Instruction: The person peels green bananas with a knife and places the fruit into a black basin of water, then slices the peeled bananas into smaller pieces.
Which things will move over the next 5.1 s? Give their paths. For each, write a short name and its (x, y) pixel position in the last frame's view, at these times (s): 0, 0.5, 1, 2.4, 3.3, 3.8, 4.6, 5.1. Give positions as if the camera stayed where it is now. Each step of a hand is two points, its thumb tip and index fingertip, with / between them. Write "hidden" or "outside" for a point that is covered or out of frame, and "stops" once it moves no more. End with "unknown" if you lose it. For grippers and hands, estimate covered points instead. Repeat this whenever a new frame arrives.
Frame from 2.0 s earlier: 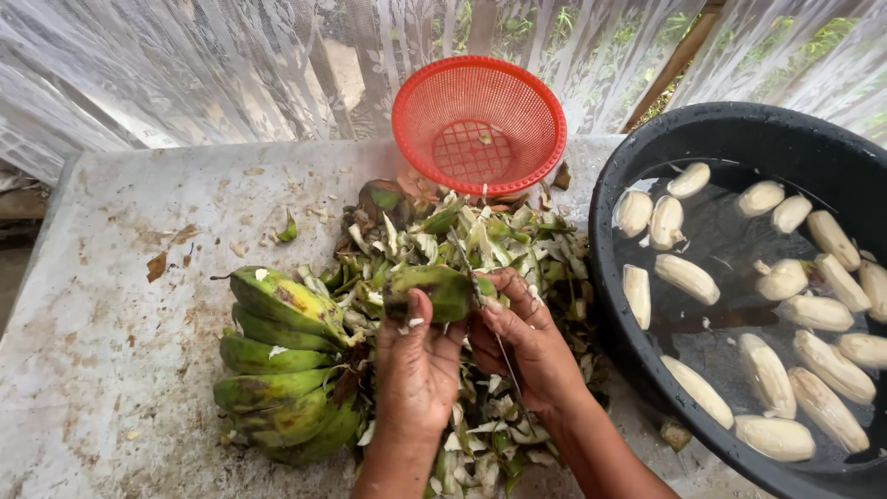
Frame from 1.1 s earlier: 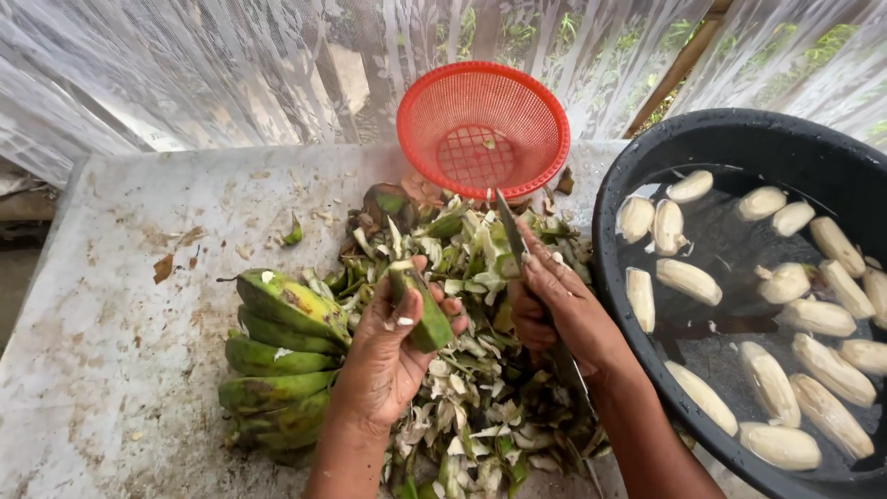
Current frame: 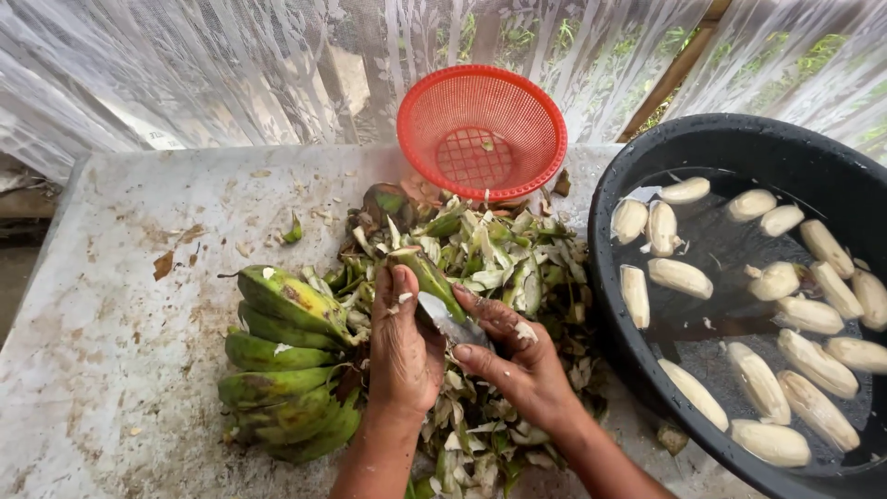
short green banana: (428, 284) (427, 286) (430, 279) (424, 279) (438, 288) (446, 307) (448, 285) (447, 286)
steel kitchen knife: (459, 324) (452, 322) (457, 311) (468, 321) (502, 359) (522, 297) (501, 357) (512, 339)
left hand: (396, 278)/(406, 253) (392, 278)/(419, 255) (405, 280)/(424, 254) (392, 266)/(413, 239) (415, 273)/(417, 235) (445, 302)/(442, 260) (463, 310)/(439, 256) (474, 314)/(448, 264)
right hand: (460, 357)/(459, 297) (463, 355)/(477, 260) (464, 338)/(459, 277) (470, 351)/(476, 266) (489, 321)/(473, 299) (526, 280)/(505, 248) (481, 331)/(465, 273) (489, 281)/(467, 268)

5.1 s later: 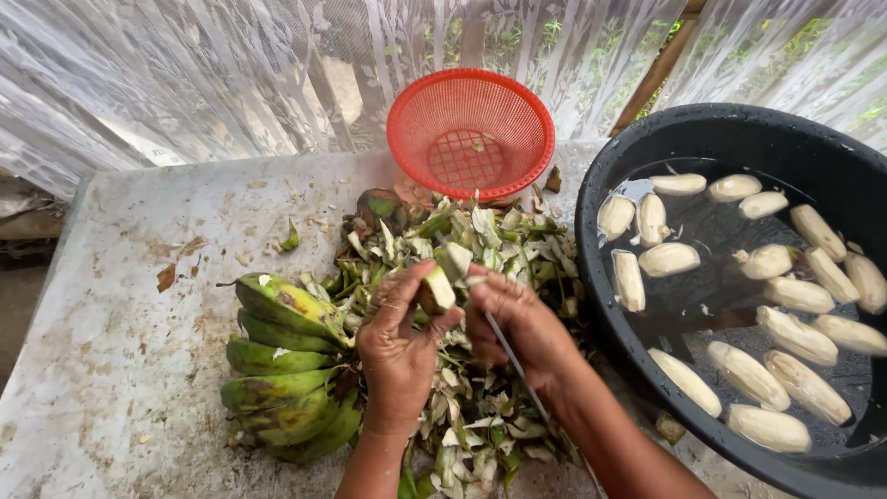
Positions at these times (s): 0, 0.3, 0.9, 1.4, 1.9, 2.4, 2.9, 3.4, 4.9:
short green banana: (435, 290) (433, 292) (410, 283) (424, 286) (438, 318) (421, 290) (423, 297) (425, 306) (446, 289)
steel kitchen knife: (502, 340) (508, 346) (479, 292) (464, 329) (535, 343) (456, 346) (455, 353) (459, 343) (506, 350)
left hand: (463, 316)/(435, 269) (431, 312)/(413, 263) (375, 274)/(396, 253) (392, 278)/(408, 259) (405, 295)/(431, 263) (391, 276)/(410, 247) (392, 279)/(411, 253) (399, 286)/(421, 260) (457, 295)/(446, 264)
right hand: (478, 284)/(457, 271) (486, 284)/(467, 268) (487, 319)/(523, 238) (466, 356)/(457, 298) (518, 288)/(505, 261) (457, 372)/(454, 293) (461, 379)/(445, 299) (466, 363)/(444, 313) (491, 314)/(468, 276)

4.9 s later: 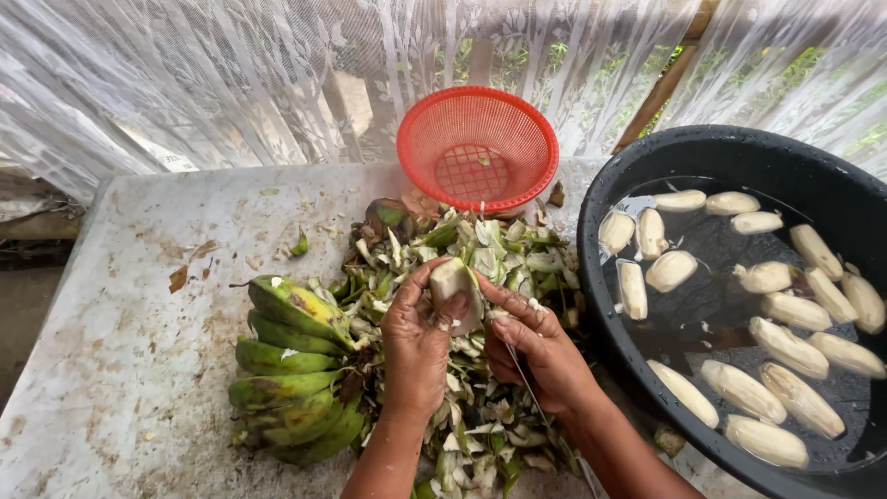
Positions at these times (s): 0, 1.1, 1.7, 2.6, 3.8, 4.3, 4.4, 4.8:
short green banana: (455, 294) (433, 279) (455, 284) (449, 282) (452, 287) (459, 293) (457, 292) (424, 288)
steel kitchen knife: (513, 355) (465, 330) (514, 342) (500, 344) (519, 351) (507, 324) (505, 316) (505, 302)
left hand: (466, 300)/(455, 270) (415, 284)/(415, 255) (445, 291)/(426, 252) (457, 299)/(438, 256) (458, 301)/(443, 254) (469, 309)/(465, 273) (467, 311)/(462, 275) (418, 308)/(404, 266)
right hand: (499, 319)/(476, 282) (465, 358)/(464, 280) (513, 306)/(498, 294) (482, 316)/(471, 280) (496, 318)/(479, 265) (502, 301)/(477, 270) (504, 295)/(474, 268) (514, 291)/(504, 299)

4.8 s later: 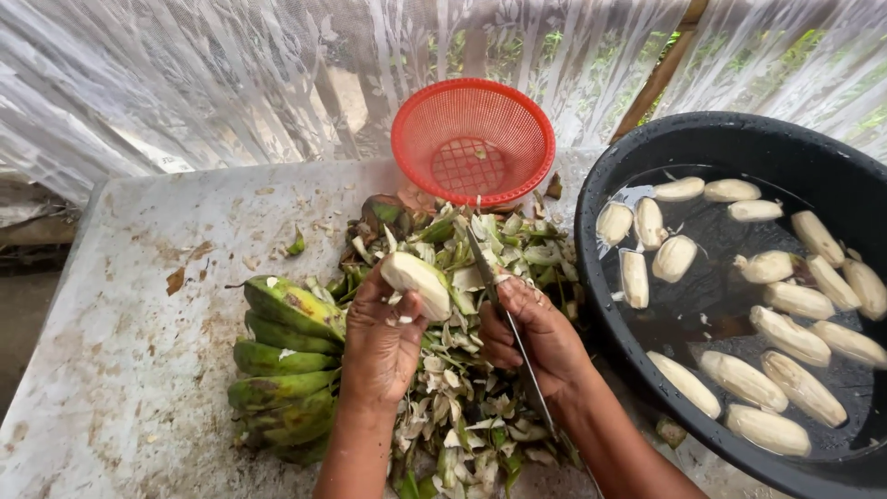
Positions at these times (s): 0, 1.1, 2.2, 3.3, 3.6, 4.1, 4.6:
steel kitchen knife: (499, 298) (461, 323) (484, 337) (497, 284) (453, 331) stops
left hand: (411, 305)/(397, 264) (413, 286)/(424, 262) (460, 307)/(429, 260) (395, 289)/(398, 250) (398, 289)/(403, 252) (402, 292)/(410, 260) (398, 292)/(399, 250)
right hand: (507, 286)/(498, 295) (474, 348)/(462, 303) (480, 304)/(451, 280) (497, 299)/(492, 257) (455, 360)/(449, 284) (462, 345)/(452, 296) (469, 346)/(459, 278)

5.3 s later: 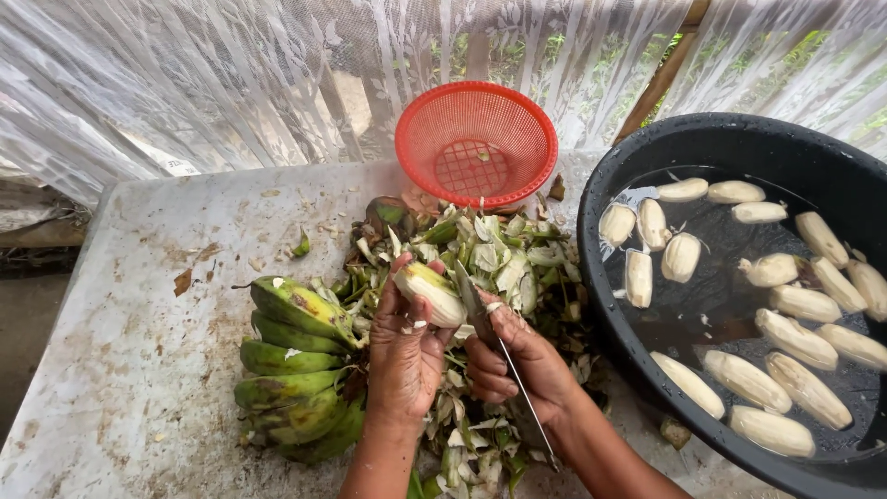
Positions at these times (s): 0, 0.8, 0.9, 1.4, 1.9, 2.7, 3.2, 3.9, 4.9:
short green banana: (431, 295) (436, 300) (435, 302) (432, 294) (430, 292) (416, 287) (425, 288) (429, 298) (403, 295)
steel kitchen knife: (488, 326) (492, 352) (493, 351) (482, 351) (481, 346) (499, 334) (458, 335) (462, 334) (486, 269)
left hand: (418, 305)/(406, 259) (449, 321)/(430, 279) (450, 323)/(431, 281) (432, 317)/(418, 270) (445, 314)/(418, 269) (406, 289)/(410, 258) (404, 287)/(414, 267) (408, 297)/(417, 270) (382, 292)/(395, 264)
right hand: (501, 316)/(464, 289) (477, 321)/(453, 282) (485, 323)/(455, 289) (467, 333)/(451, 280) (467, 318)/(450, 284) (496, 316)/(459, 275) (462, 364)/(450, 308) (470, 359)/(457, 298) (485, 297)/(496, 250)

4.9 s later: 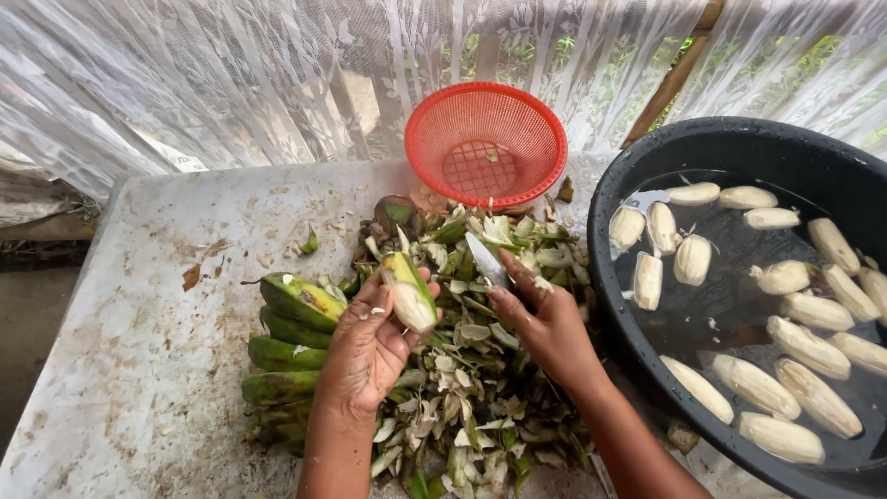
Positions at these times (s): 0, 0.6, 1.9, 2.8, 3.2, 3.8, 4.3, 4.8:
short green banana: (409, 291) (420, 285) (440, 306) (422, 304) (438, 303) (434, 306) (437, 304) (439, 299)
steel kitchen knife: (492, 266) (456, 332) (468, 342) (511, 254) (458, 344) (515, 238) (457, 353) (460, 341)
left hand: (388, 288)/(401, 260) (403, 293)/(402, 259) (418, 295)/(434, 272) (395, 298)/(417, 268) (413, 295)/(437, 272) (411, 299)/(438, 272) (412, 298)/(436, 273) (410, 292)/(436, 279)
right hand: (491, 294)/(502, 247) (457, 362)/(447, 296) (475, 369)/(456, 310) (507, 280)/(514, 225) (461, 369)/(446, 291) (517, 264)/(510, 253) (459, 377)/(465, 273) (459, 362)/(463, 257)

